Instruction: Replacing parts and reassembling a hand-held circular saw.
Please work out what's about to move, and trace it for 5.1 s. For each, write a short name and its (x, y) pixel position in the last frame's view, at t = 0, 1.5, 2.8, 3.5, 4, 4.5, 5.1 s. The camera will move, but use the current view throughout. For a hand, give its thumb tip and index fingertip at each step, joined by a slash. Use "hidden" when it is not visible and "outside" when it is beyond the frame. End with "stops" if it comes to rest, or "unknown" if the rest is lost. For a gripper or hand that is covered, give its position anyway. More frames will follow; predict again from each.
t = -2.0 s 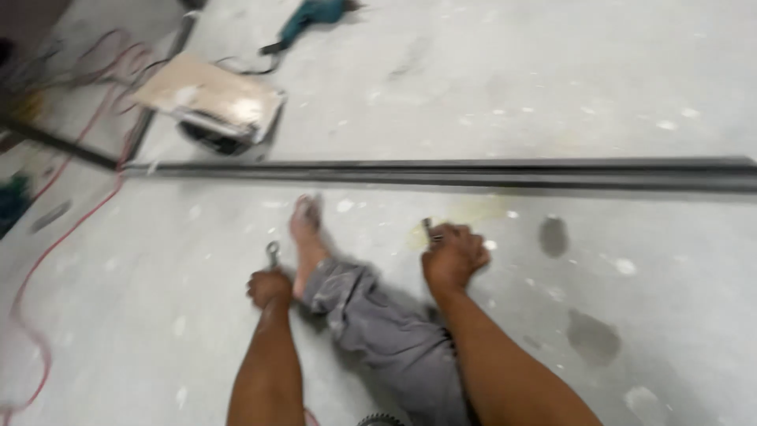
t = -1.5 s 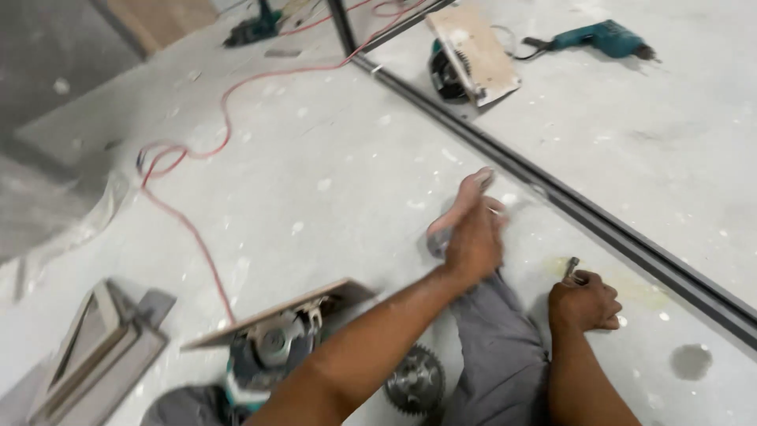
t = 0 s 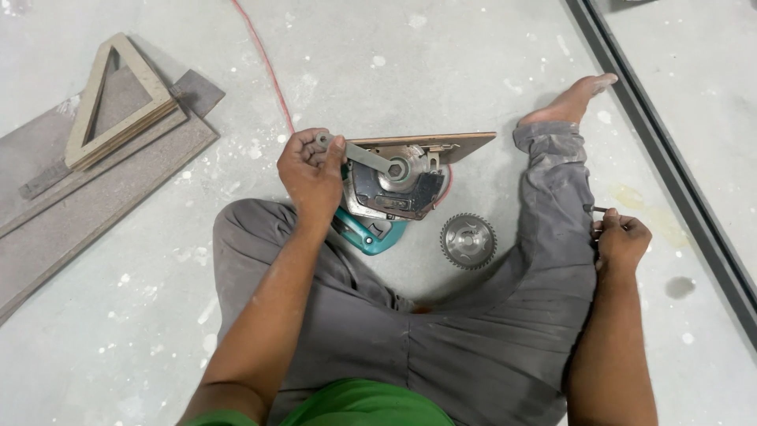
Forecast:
teal circular saw with wooden base plate: (393, 187) (398, 191) (405, 195) stops
flat metal ring spanner: (361, 155) (429, 157) (447, 175) stops
metal socket wrench with rod handle: (603, 213) (500, 161) (499, 180) (506, 178) (507, 177) (501, 180) (520, 169)
left hand: (343, 137)/(333, 136) (432, 174)/(437, 162) (405, 191)/(407, 167) (412, 204)/(403, 167) (418, 202)/(400, 167) (420, 197)/(395, 173) (418, 194)/(400, 169)
right hand: (610, 208)/(605, 220) (469, 163)/(491, 173) (471, 173)/(492, 193) (471, 172)/(495, 197) (470, 172)/(495, 197) (468, 172)/(487, 199) (517, 167)/(510, 187)

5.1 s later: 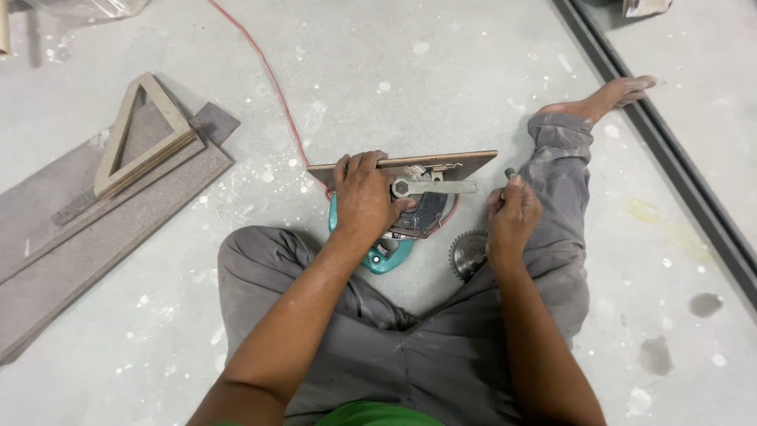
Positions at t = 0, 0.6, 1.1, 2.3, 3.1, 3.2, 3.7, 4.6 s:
teal circular saw with wooden base plate: (402, 207) (394, 204) (393, 205) (386, 207) (387, 204) (388, 204) (391, 206) (403, 216)
flat metal ring spanner: (434, 187) (429, 185) (429, 186) (432, 187) (428, 175) (429, 175) (438, 175) (449, 202)
metal socket wrench with rod handle: (510, 180) (471, 189) (429, 192) (417, 212) (413, 194) (411, 194) (408, 194) hidden
left hand: (412, 206)/(395, 182) (408, 198)/(395, 178) (404, 200)/(400, 185) (406, 200)/(400, 185) (411, 196)/(406, 177) (411, 196)/(406, 180) (405, 202)/(406, 182) (410, 219)/(412, 206)
right hand: (507, 178)/(500, 197) (468, 195)/(460, 201) (429, 183)/(426, 194) (413, 184)/(406, 197) (403, 193)/(414, 201) (405, 193)/(417, 203) (410, 200)/(414, 201) (402, 225)/(412, 224)

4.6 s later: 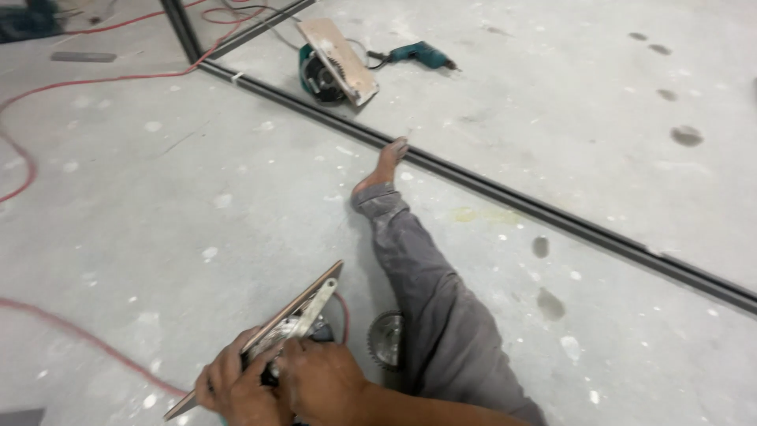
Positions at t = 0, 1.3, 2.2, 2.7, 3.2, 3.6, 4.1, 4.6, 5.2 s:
teal circular saw with wooden base plate: (278, 361) (291, 360) (275, 351) (260, 370) (251, 367) stops
flat metal ring spanner: (310, 315) (310, 309) (296, 304) (293, 322) (268, 315) stops
metal socket wrench with rod handle: hidden (296, 353) (270, 351) (267, 349) (254, 345) stops
left hand: (286, 358)/(280, 344) (281, 358)/(281, 340) (273, 353)/(262, 337) (271, 359)/(260, 341) (265, 353)/(247, 338) (262, 355)/(246, 343) (264, 357)/(251, 341) (264, 354)/(249, 342) (271, 351)/(252, 347)
right hand: (280, 376)/(290, 365) (298, 351)/(286, 340) (291, 363)/(264, 333) (280, 350)/(267, 340) (268, 344)/(246, 338) (267, 347)/(254, 339) (259, 345)/(256, 338) (252, 353)/(255, 346) (261, 341)/(253, 338)

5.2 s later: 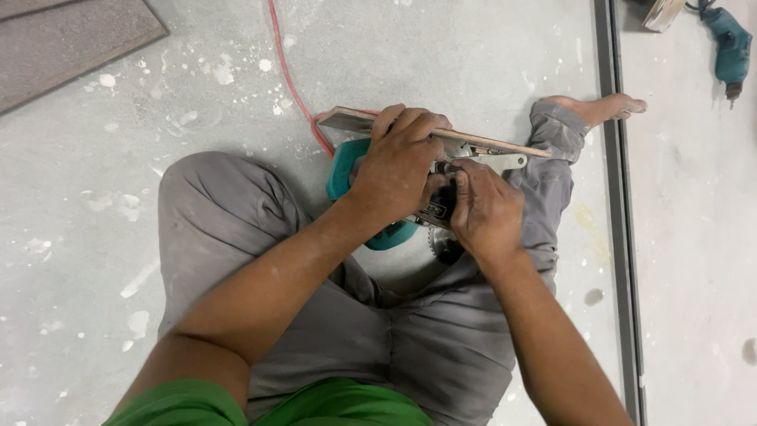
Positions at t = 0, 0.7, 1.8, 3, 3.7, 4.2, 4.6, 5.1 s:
teal circular saw with wooden base plate: (418, 178) (420, 187) (434, 185) (440, 191) (451, 171) (453, 183) (452, 199) (445, 182)
flat metal ring spanner: (485, 162) (494, 159) (501, 162) (499, 163) (503, 148) (499, 161) (510, 182) (491, 163)
metal socket wrench with rod handle: (451, 170) hidden (493, 186) (491, 200) (510, 170) (511, 177) (514, 200) (498, 183)
left hand: (444, 183)/(438, 162) (451, 186)/(472, 154) (461, 183)/(456, 176) (451, 188)/(450, 180) (462, 168)/(464, 149) (460, 181)/(467, 152) (452, 196)/(464, 181) (447, 188)/(449, 174)
right hand: (461, 169)/(459, 160) (452, 179)/(462, 177) (513, 196)/(497, 195) (506, 178)/(505, 180) (480, 155)/(493, 187) (480, 160)/(494, 188) (499, 178)/(511, 189) (472, 172)/(491, 196)

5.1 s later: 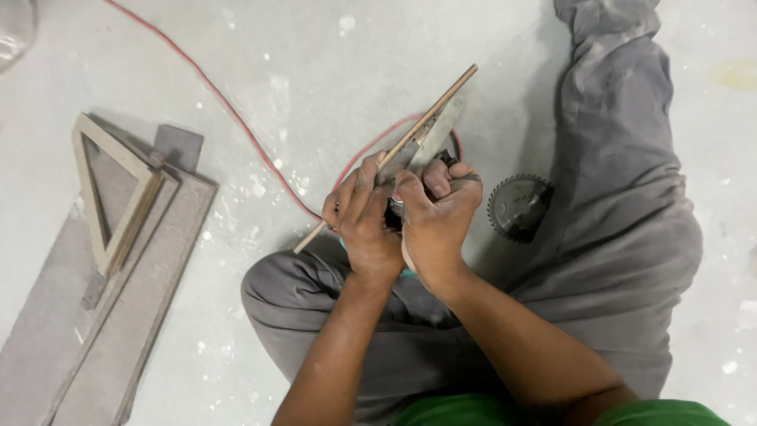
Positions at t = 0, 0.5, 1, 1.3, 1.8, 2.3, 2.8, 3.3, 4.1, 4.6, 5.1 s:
teal circular saw with wooden base plate: (395, 195) (409, 200) (403, 208) (409, 208) (400, 214) (378, 233) (383, 232) (370, 230) (377, 233) (380, 232) (380, 243)
flat metal ring spanner: (432, 141) (442, 142) (419, 156) (425, 148) (417, 160) (398, 176) (405, 169) (396, 168) (402, 172) (404, 171) (419, 194)
metal socket wrench with rod handle: (440, 163) (459, 184) (561, 174) (541, 196) (545, 214) (502, 222) (399, 211) (387, 209) (414, 234) (412, 211) (409, 226)
left hand: (401, 199)/(394, 184) (396, 200)/(396, 181) (410, 203)/(385, 183) (408, 205)/(383, 184) (401, 215)/(382, 191) (386, 222)/(374, 197) (396, 221)/(378, 193) (386, 211)/(372, 195) (376, 212)/(373, 210) (390, 235)/(378, 200) (389, 241)/(378, 204)
right hand: (403, 175)/(441, 181) (425, 166)/(456, 170) (647, 131)/(629, 164) (569, 167)/(559, 178) (546, 213)/(545, 217) (500, 229)/(516, 237) (401, 212)/(413, 222) (386, 203)/(389, 227) (393, 203)/(392, 222) (393, 220)/(415, 219) (406, 252)/(415, 230)

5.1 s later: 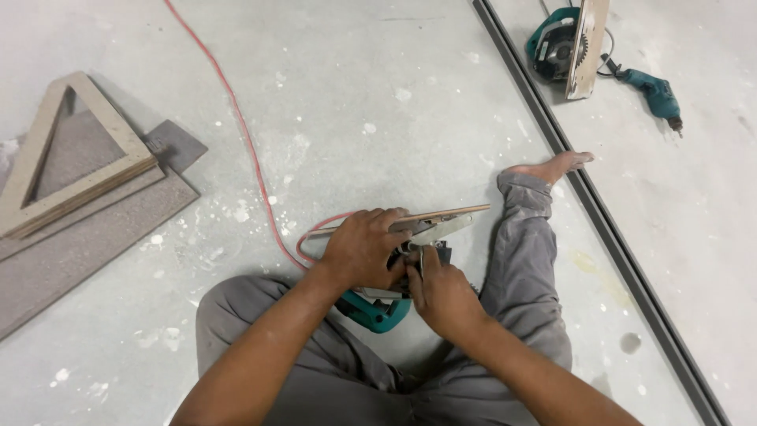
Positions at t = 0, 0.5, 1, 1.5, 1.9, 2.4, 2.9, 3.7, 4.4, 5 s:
teal circular saw with wooden base plate: (393, 260) (395, 256) (398, 260) (396, 261) (392, 258) (394, 260) (418, 255) (422, 257) (428, 261) (444, 263)
metal socket wrench with rod handle: (419, 256) (414, 246) (420, 273) (401, 274) (418, 273) (408, 268) (430, 275) (421, 282) (420, 284) (425, 279)
left hand: (403, 260)/(402, 232) (408, 260)/(413, 232) (413, 258)/(411, 241) (408, 254)/(405, 245) (401, 256)/(400, 247) (397, 267)/(407, 241) (412, 291)/(436, 260) (421, 312)/(419, 268) (415, 316)/(427, 272) (416, 313)/(442, 250)
right hand: (410, 274)/(421, 260) (414, 284)/(426, 250) (414, 287)/(431, 254) (407, 310)/(450, 237) (409, 299)/(429, 255) (402, 299)/(414, 267) (408, 311)/(419, 273) (411, 304)/(420, 268) (449, 233)/(456, 240) (455, 237)/(462, 243)

